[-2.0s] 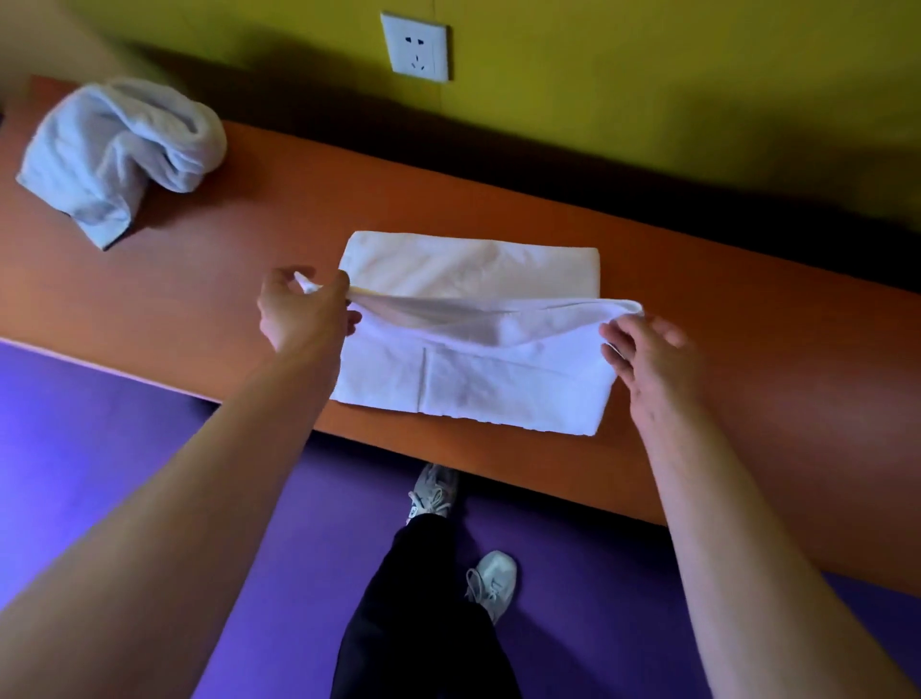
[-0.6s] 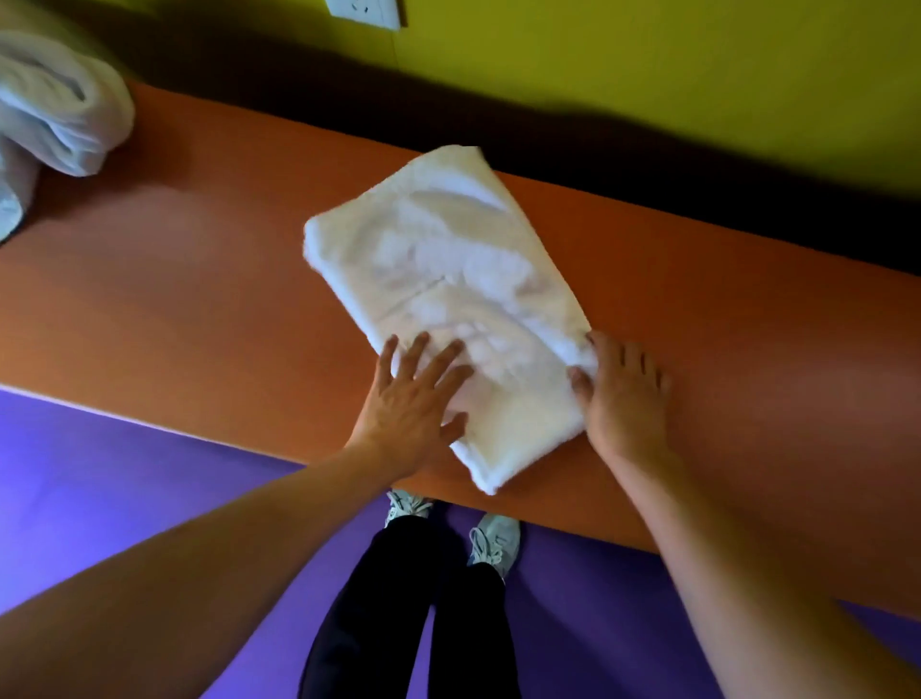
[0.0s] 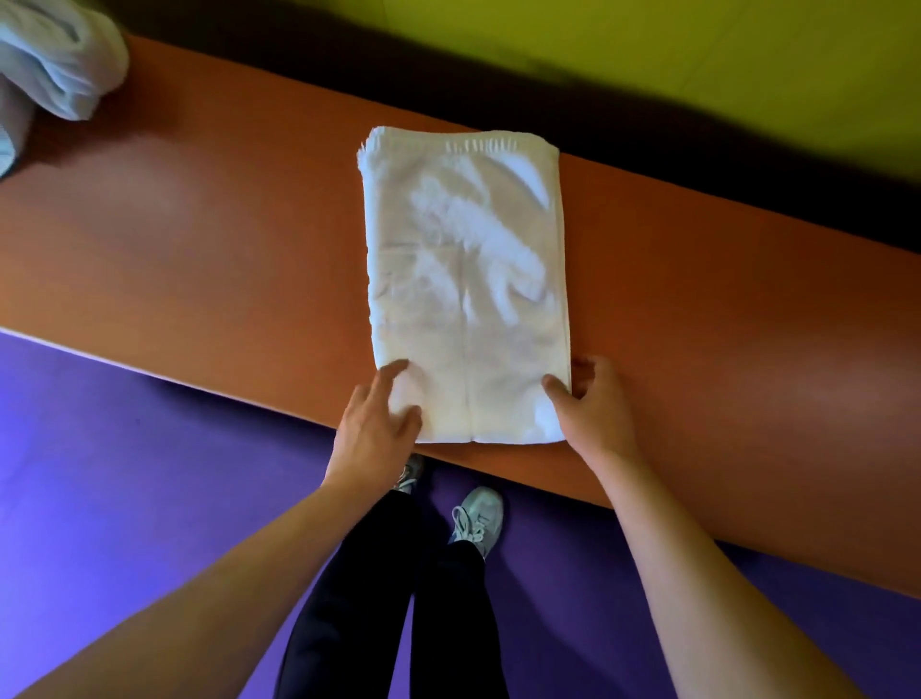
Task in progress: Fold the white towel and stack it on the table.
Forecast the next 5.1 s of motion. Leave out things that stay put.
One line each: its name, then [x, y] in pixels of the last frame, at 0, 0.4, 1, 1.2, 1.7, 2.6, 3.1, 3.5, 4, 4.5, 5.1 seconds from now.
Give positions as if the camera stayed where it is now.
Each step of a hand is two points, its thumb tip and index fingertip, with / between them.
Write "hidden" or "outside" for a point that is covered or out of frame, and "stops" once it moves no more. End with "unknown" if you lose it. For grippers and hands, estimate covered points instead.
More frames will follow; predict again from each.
large white towel: [465, 288] [474, 337] [471, 356] [477, 341] [476, 336] [559, 405] [736, 509] [824, 538] outside outside outside
left hand: [413, 410]/[407, 357] [354, 422]/[387, 403] [353, 374]/[338, 421] [358, 298]/[346, 346] [397, 259]/[376, 298] [544, 362]/[526, 362] [869, 551]/[853, 543] outside outside outside outside
right hand: [544, 376]/[573, 358] [555, 441]/[547, 407] [568, 408]/[554, 406] [581, 350]/[576, 381] [563, 296]/[577, 323] [725, 448]/[716, 449] outside outside outside outside outside

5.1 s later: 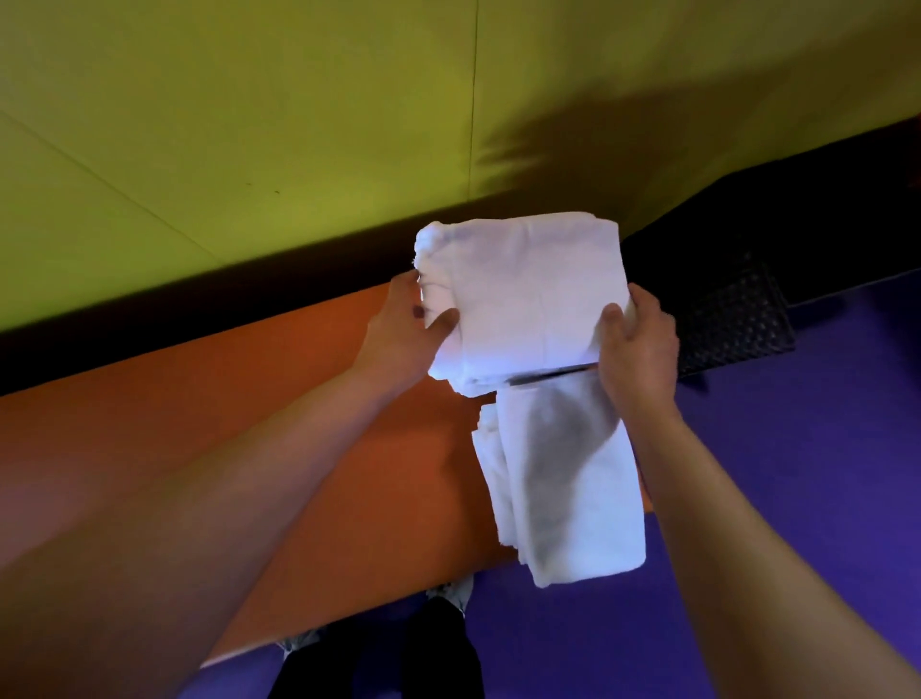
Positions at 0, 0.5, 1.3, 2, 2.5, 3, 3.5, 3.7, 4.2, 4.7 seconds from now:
left hand: [453, 310]/[422, 272] [328, 412]/[318, 366] outside outside outside outside outside outside outside unknown
right hand: [616, 309]/[632, 287] [403, 374]/[407, 335] outside outside outside outside outside outside outside unknown

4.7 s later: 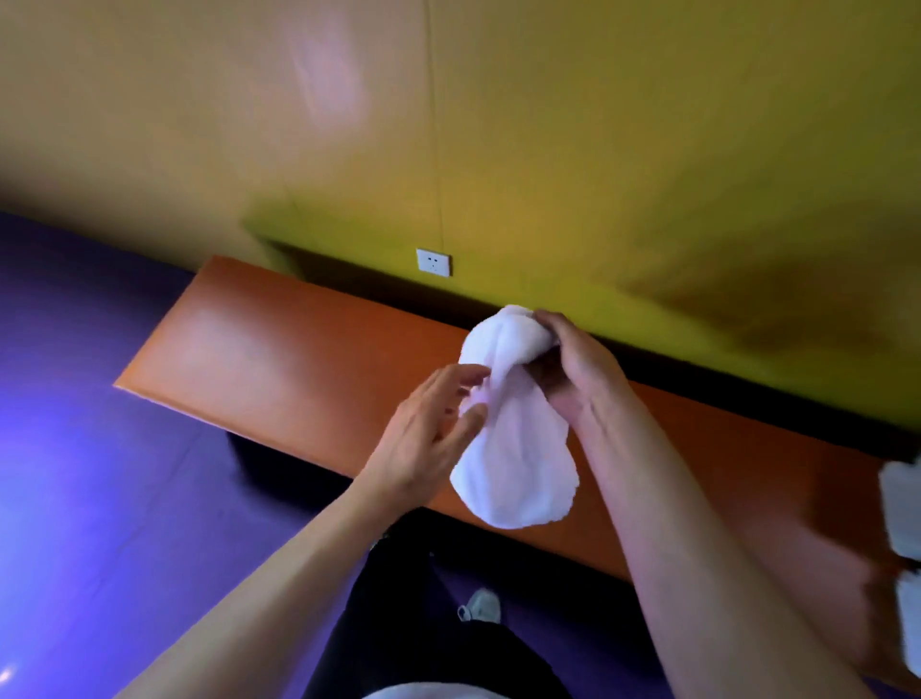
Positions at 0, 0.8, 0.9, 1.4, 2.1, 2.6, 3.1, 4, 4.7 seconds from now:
small white towel: [515, 425] [578, 439] [571, 445] [515, 486] [607, 445] [574, 458] [585, 362] [554, 455] [547, 456]
left hand: [483, 413]/[488, 374] [556, 407]/[551, 423] [541, 371]/[526, 394] [658, 373]/[621, 391] [469, 434]/[425, 405] [376, 410]/[364, 396] [401, 312]/[406, 299] [419, 504]/[421, 495] [591, 574]/[601, 563]
right hand: [529, 319]/[521, 321] [645, 379]/[625, 377] [639, 398]/[628, 393] [587, 461]/[571, 405] [705, 467]/[748, 464] [746, 446]/[791, 447] [848, 361]/[871, 339] [707, 608]/[698, 590] [718, 517]/[716, 513]

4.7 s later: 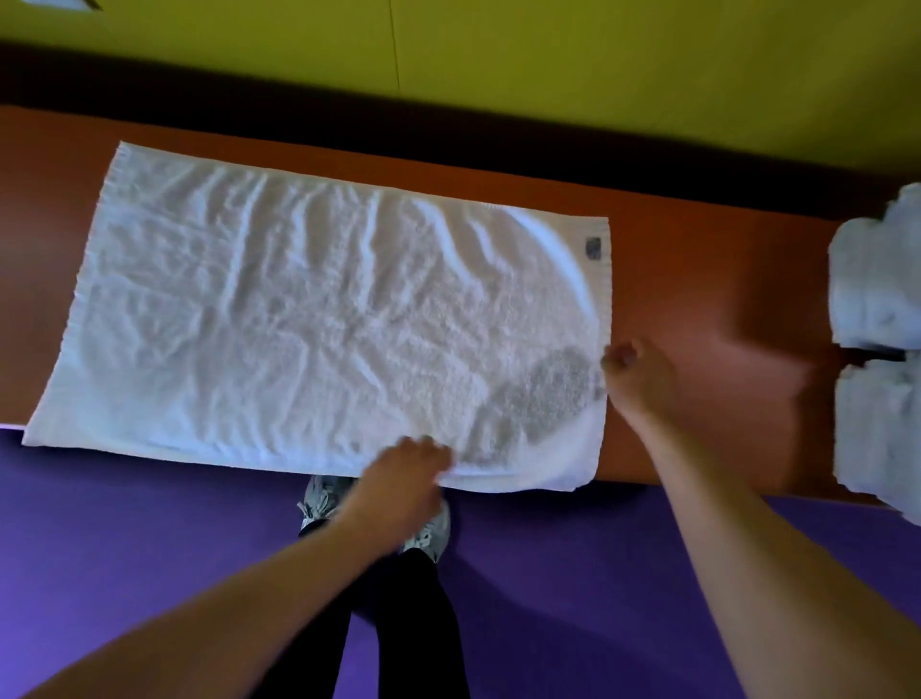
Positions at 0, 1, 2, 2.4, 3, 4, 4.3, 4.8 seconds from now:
small white towel: [338, 324] [330, 327] [201, 334] [256, 321] [243, 328] [236, 284] [256, 285] [243, 280]
left hand: [426, 488]/[444, 464] [487, 459]/[475, 464] outside/[26, 449] [41, 431]/[47, 454] [40, 453]/[41, 459] [26, 203]/[43, 218] [70, 202]/[59, 195] [196, 349]/[210, 307]
right hand: [611, 357]/[608, 353] [571, 254]/[572, 266] [96, 109]/[119, 119] [225, 297]/[231, 293] [314, 480]/[317, 485] [328, 209]/[327, 210] [345, 214]/[360, 207] [320, 278]/[340, 280]

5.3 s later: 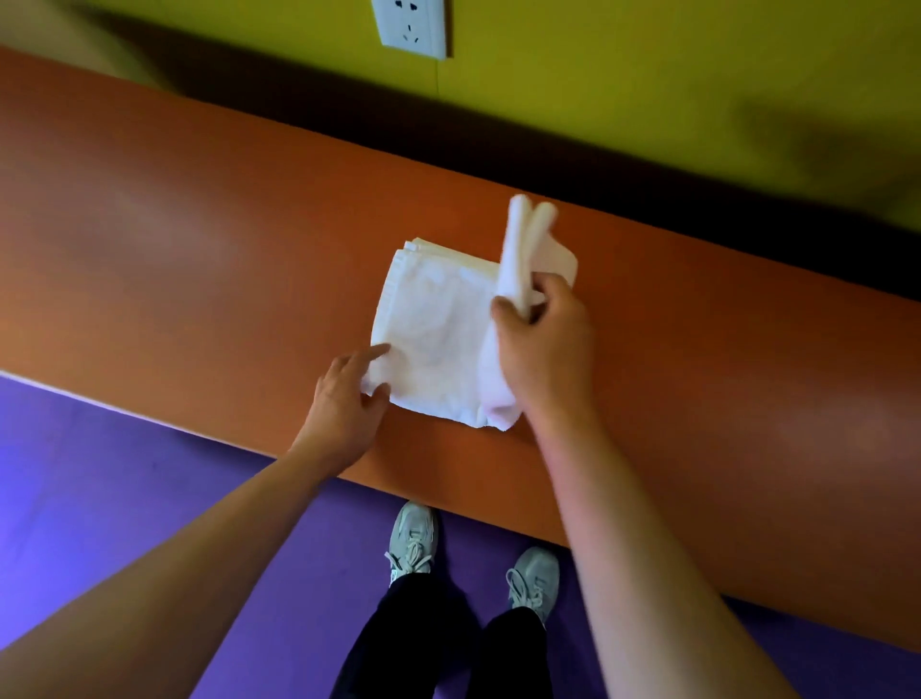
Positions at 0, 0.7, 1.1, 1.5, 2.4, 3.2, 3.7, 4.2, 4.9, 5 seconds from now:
small white towel: [468, 324] [449, 337] [546, 405] [825, 555] outside outside outside outside outside outside
left hand: [384, 388]/[389, 347] [404, 351]/[386, 355] [495, 412]/[476, 377] [788, 571]/[767, 508] outside outside outside outside outside outside
right hand: [500, 294]/[511, 280] [484, 350]/[499, 351] [594, 430]/[595, 421] [871, 598]/[894, 566] outside outside outside outside outside outside

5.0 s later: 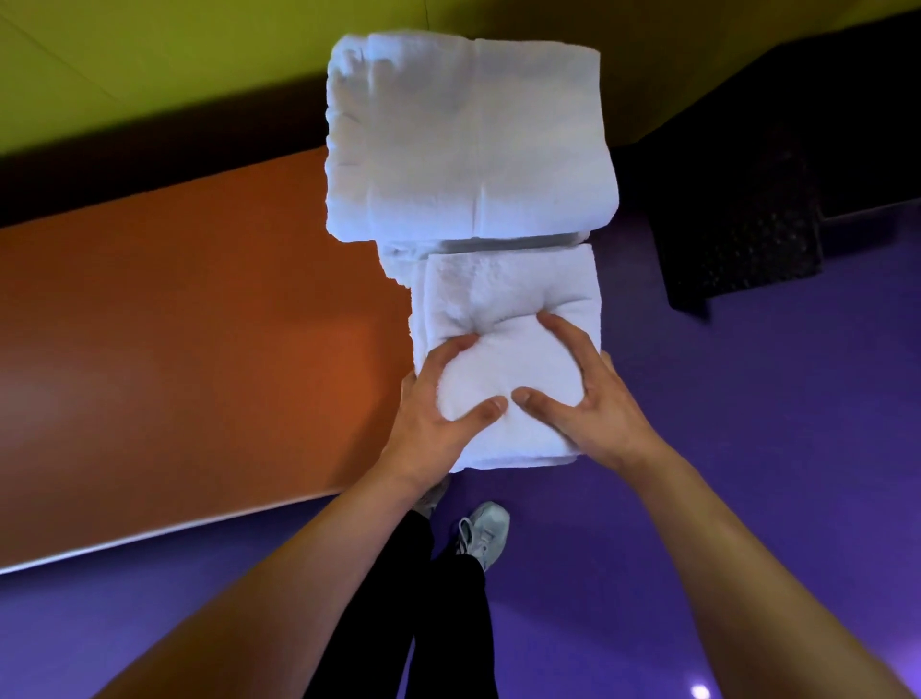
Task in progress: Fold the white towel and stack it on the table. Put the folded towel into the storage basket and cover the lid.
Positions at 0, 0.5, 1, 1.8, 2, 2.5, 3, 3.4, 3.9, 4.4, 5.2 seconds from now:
small white towel: [508, 353] [513, 375] [746, 371] outside outside outside [858, 147] [840, 153] [880, 138] stops
stack of folded white towels: [501, 368] [502, 390] [704, 386] outside outside [896, 150] [829, 166] [813, 172] [860, 158] stops
left hand: [505, 400]/[473, 340] [507, 418]/[485, 356] [814, 425]/[774, 341] outside outside outside [900, 150]/[885, 123] [884, 153]/[869, 125] outside outside outside/[905, 17]
right hand: [516, 387]/[546, 311] [527, 411]/[565, 337] [828, 420]/[891, 336] outside outside outside [908, 145]/[916, 107] [888, 150]/[894, 115] outside outside outside

